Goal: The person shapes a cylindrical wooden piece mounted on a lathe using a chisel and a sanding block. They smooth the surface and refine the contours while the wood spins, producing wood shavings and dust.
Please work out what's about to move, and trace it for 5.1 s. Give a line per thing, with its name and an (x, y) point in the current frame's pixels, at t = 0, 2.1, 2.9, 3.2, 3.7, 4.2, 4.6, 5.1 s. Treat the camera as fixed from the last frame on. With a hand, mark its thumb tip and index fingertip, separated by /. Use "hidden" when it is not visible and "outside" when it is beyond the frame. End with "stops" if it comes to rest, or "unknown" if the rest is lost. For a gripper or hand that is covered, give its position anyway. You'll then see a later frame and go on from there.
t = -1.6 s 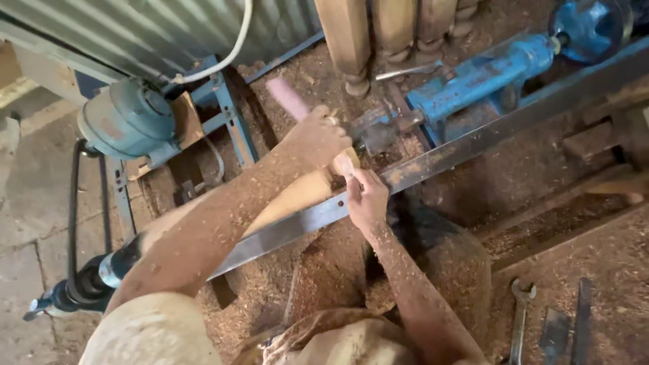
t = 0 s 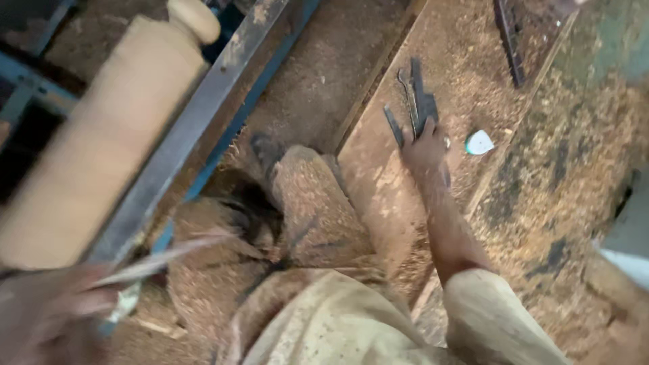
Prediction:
wide reddish flat blade: (157, 262) (343, 226) (415, 221) stops
long steel turning chisel: (393, 127) (393, 127) (393, 127) (393, 127) (393, 127) (371, 237) (329, 229) (249, 255)
narrow dark steel chisel: (418, 89) hidden (344, 269) (341, 277) stops
short broad chisel: (430, 107) (430, 107) (378, 269) (377, 258) (399, 250) (391, 262) (383, 272) (372, 288)
left hand: (154, 260)/(146, 247) (324, 204)/(327, 211) outside outside (267, 343)/(270, 326) (340, 307)/(340, 282) (301, 284)/(318, 289) (181, 278)/(177, 251)

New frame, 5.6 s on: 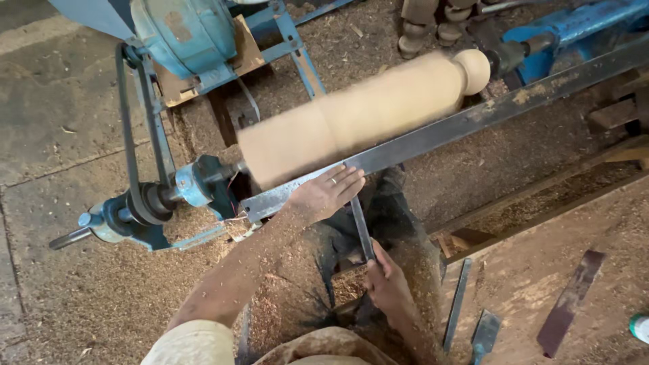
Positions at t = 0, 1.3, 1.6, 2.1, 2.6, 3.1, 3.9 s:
long steel turning chisel: (362, 227) (347, 240) (345, 239) (336, 239) (327, 242) (321, 238) (338, 232)
left hand: (343, 198)/(361, 179) (337, 195)/(356, 177) (333, 194)/(353, 178) (322, 200)/(343, 181) (311, 206)/(331, 186) (305, 199)/(321, 180) (266, 226)/(271, 202)
right hand: (369, 261)/(368, 240) (362, 259)/(361, 236) (359, 258)/(357, 236) (353, 259)/(358, 236) (347, 261)/(349, 236) (346, 254)/(348, 229) (354, 257)/(356, 230)

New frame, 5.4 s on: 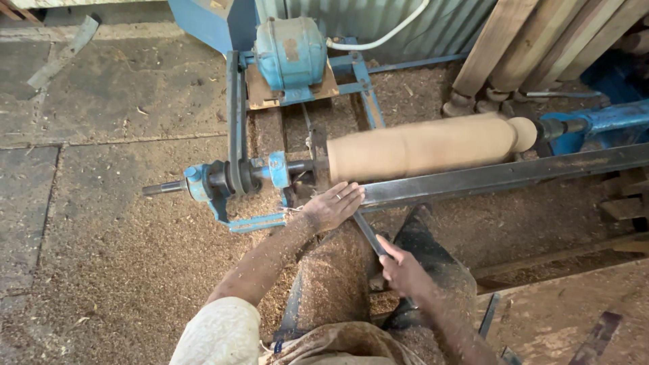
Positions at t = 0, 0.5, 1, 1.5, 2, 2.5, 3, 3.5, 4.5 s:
long steel turning chisel: (368, 232) (357, 240) (366, 236) (370, 230) (358, 236) (363, 230) (352, 236) (371, 234) (371, 237)
left hand: (347, 210)/(361, 195) (346, 211)/(363, 196) (355, 211)/(372, 194) (353, 208)/(367, 190) (351, 209)/(368, 193) (342, 207)/(355, 191) (343, 207)/(364, 193) (361, 209)/(378, 193) (365, 206)/(384, 192)
right hand: (382, 261)/(378, 237) (359, 267)/(364, 250) (366, 268)/(370, 248) (381, 261)/(377, 238) (354, 264)/(359, 246) (375, 259)/(372, 237) (349, 266)/(354, 249) (371, 267)/(373, 248) (371, 266)/(372, 248)

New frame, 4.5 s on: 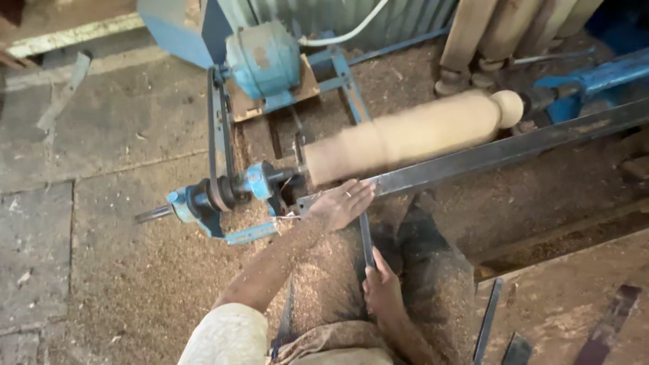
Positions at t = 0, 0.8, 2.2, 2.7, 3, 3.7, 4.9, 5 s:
long steel turning chisel: (366, 238) (381, 230) (385, 231) (391, 223) (383, 228) (389, 233) (404, 229) (401, 223)
left hand: (356, 208)/(373, 190) (361, 205)/(373, 185) (368, 206)/(381, 186) (365, 205)/(374, 184) (364, 205)/(376, 184) (378, 207)/(390, 187) (371, 236)/(394, 218) (374, 259)/(396, 240)
right hand: (370, 269)/(371, 249) (392, 261)/(387, 239) (393, 262)/(393, 240) (408, 250)/(399, 227) (396, 259)/(393, 239) (393, 266)/(393, 244) (403, 273)/(409, 253) (394, 272)/(399, 253)

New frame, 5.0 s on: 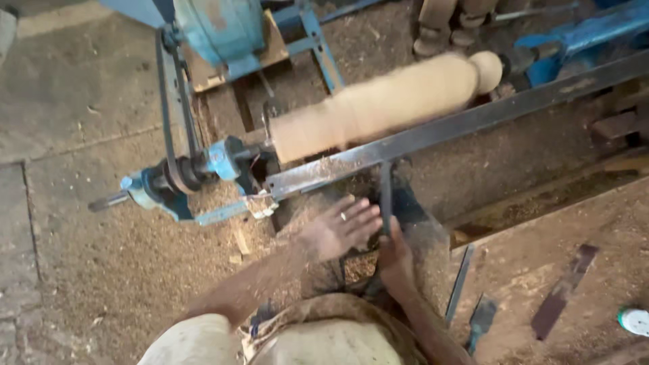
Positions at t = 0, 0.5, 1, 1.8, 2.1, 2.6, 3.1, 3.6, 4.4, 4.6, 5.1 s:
long steel turning chisel: (385, 199) (371, 216) (369, 209) (361, 213) (366, 211) (372, 208) (372, 206) (365, 203) (377, 198) (376, 198) (367, 206)
left hand: (358, 236)/(379, 217) (349, 195)/(377, 178) (350, 185)/(368, 166) (352, 182)/(373, 165) (357, 183)/(375, 164) (357, 182)/(371, 162) (357, 181)/(371, 160) (358, 179)/(376, 161) (358, 175)/(370, 156) (357, 176)/(370, 156) (357, 180)/(374, 161)
right hand: (378, 247)/(383, 229) (375, 243)/(374, 222) (382, 237)/(379, 216) (358, 240)/(361, 221) (365, 238)/(368, 218) (377, 237)/(377, 215) (377, 237)/(376, 216) (363, 237)/(365, 217) (389, 229)/(385, 207) (388, 227)/(384, 208) (366, 235)/(368, 215)

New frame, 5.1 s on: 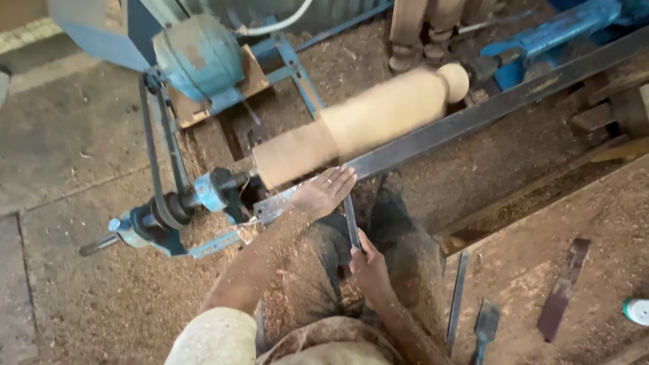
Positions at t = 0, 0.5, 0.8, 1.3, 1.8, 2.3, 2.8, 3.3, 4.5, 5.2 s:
long steel turning chisel: (351, 221) (346, 221) (348, 221) (350, 220) (353, 216) (365, 215) (355, 211) (357, 220) stops
left hand: (338, 196)/(352, 176) (336, 198)/(353, 180) (335, 197)/(351, 178) (333, 194)/(350, 174) (334, 193)/(347, 172) (333, 198)/(346, 180) (326, 217)/(348, 197) (336, 202)/(348, 181) (334, 198)/(345, 178) (332, 197)/(345, 177)
right hand: (352, 251)/(353, 230) (343, 255)/(348, 234) (347, 256)/(352, 235) (352, 251)/(358, 231) (357, 246)/(357, 225) (384, 242)/(377, 219) (360, 249)/(361, 228) stops

